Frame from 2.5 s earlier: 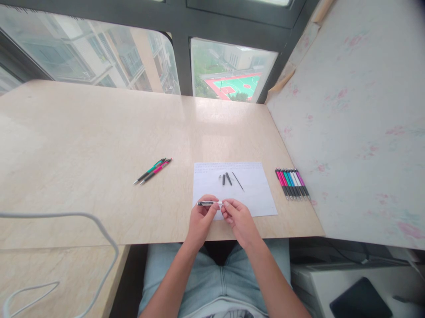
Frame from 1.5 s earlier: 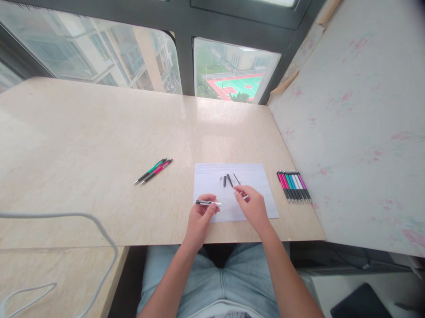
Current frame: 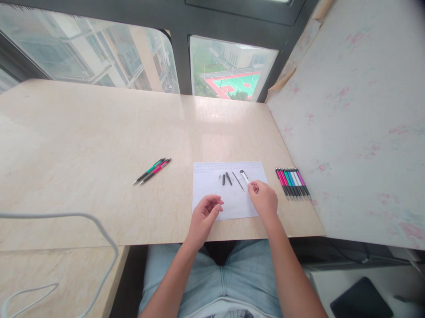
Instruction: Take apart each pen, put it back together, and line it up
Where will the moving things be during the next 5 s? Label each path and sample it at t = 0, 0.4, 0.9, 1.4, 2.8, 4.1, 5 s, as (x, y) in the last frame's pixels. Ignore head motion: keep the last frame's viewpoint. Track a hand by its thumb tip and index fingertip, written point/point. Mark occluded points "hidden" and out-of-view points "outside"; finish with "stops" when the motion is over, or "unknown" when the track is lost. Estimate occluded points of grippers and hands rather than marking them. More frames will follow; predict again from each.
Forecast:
white pen barrel with black clip: (245, 178) (245, 178) (245, 178) (245, 178) (245, 178) (218, 200) (210, 198)
left hand: (220, 206)/(220, 200) (219, 205)/(221, 201) (224, 213)/(227, 213) (224, 213)/(227, 213) (223, 214)/(225, 214) (225, 201)/(225, 199) (215, 199)/(216, 199)
right hand: (251, 185)/(250, 188) (251, 200)/(249, 205) (249, 206)/(248, 215) (248, 204)/(247, 213) (247, 203)/(245, 210) (232, 203)/(227, 201) (246, 189)/(245, 192)

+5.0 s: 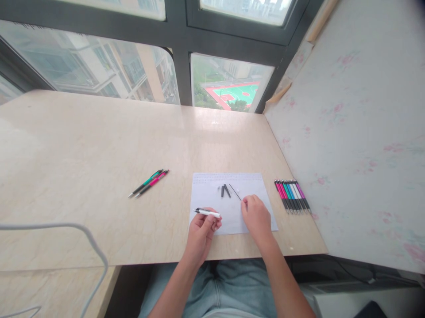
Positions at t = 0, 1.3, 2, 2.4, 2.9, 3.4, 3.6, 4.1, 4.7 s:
thin ink refill: (236, 193) (244, 216) (246, 210) (242, 197) (234, 195) stops
small white clicker piece: hidden (239, 191) (239, 191) (239, 191) (239, 191) (227, 215) (224, 215) hidden hidden
right hand: (246, 202)/(244, 206) (259, 216)/(257, 218) (260, 212)/(257, 214) (250, 204)/(248, 206) (240, 192)/(239, 193) (231, 216)/(229, 218) (228, 216)/(225, 216) (220, 218)/(219, 221) (243, 203)/(242, 205)

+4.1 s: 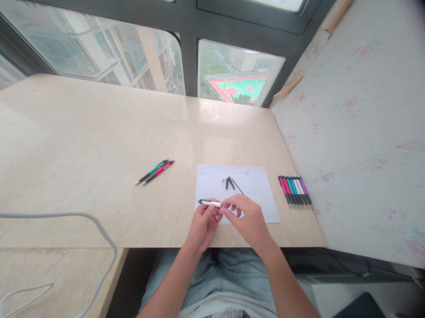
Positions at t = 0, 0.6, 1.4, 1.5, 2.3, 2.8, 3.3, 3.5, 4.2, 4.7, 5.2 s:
thin ink refill: (238, 187) (240, 186) (242, 206) (242, 206) (232, 207) stops
small metal spring: hidden hidden hidden hidden hidden hidden hidden hidden (233, 181) (236, 182) (250, 207)
right hand: (224, 208)/(223, 210) (245, 195)/(244, 197) (256, 210)/(254, 213) (255, 210)/(254, 213) (243, 209)/(240, 212) (240, 211)/(236, 210) (243, 187)/(237, 180) (238, 186)/(231, 178) (237, 183)/(232, 181) (237, 181)/(235, 184) (256, 211)/(254, 209)

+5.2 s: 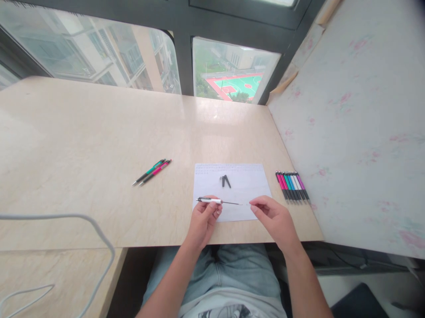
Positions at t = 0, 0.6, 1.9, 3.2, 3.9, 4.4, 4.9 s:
black inner pen tube: (228, 182) (228, 182) (253, 204) (233, 204) stops
small metal spring: (246, 204) (236, 205) (238, 204) hidden hidden hidden hidden
right hand: (253, 207)/(251, 206) (238, 209)/(235, 208) (262, 208)/(259, 205) (240, 206)/(237, 205) (241, 207)/(238, 211) (242, 202)/(236, 210) (237, 205)/(235, 210)

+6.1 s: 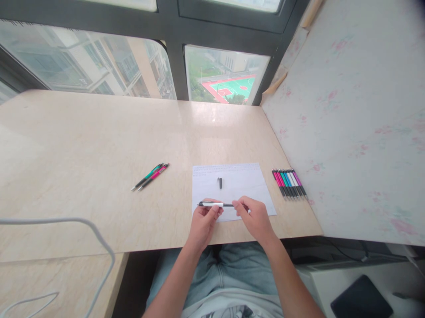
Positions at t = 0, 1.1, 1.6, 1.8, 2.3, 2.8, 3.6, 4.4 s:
black rubber grip sleeve: (220, 183) (220, 183) (220, 183) (220, 183) (237, 184) (247, 204) (227, 204) (227, 202)
silver cone pen tip: (218, 179) (218, 179) (218, 179) (218, 179) (218, 179) (218, 179) (218, 179) (237, 191)
right hand: (235, 202)/(238, 216) (233, 203)/(239, 216) (226, 184)/(228, 186) (220, 185)/(224, 184) (239, 188)/(240, 192) (252, 207)/(250, 205) (239, 194)/(233, 197) (237, 190)/(235, 191)

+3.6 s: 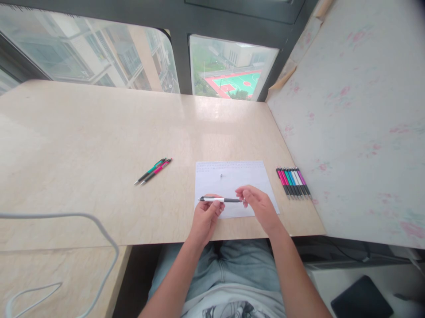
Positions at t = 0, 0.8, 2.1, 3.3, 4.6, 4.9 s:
black rubber grip sleeve: (231, 201) (231, 199) (234, 200) (235, 202) (234, 204) (237, 212)
silver cone pen tip: (221, 177) (240, 188) (243, 201) (242, 202) (241, 205) (239, 208)
right hand: (243, 191)/(236, 194) (241, 187)/(238, 188) (245, 203)/(243, 202) (244, 200)/(242, 210) (241, 200)/(239, 207) (230, 210)/(225, 206)

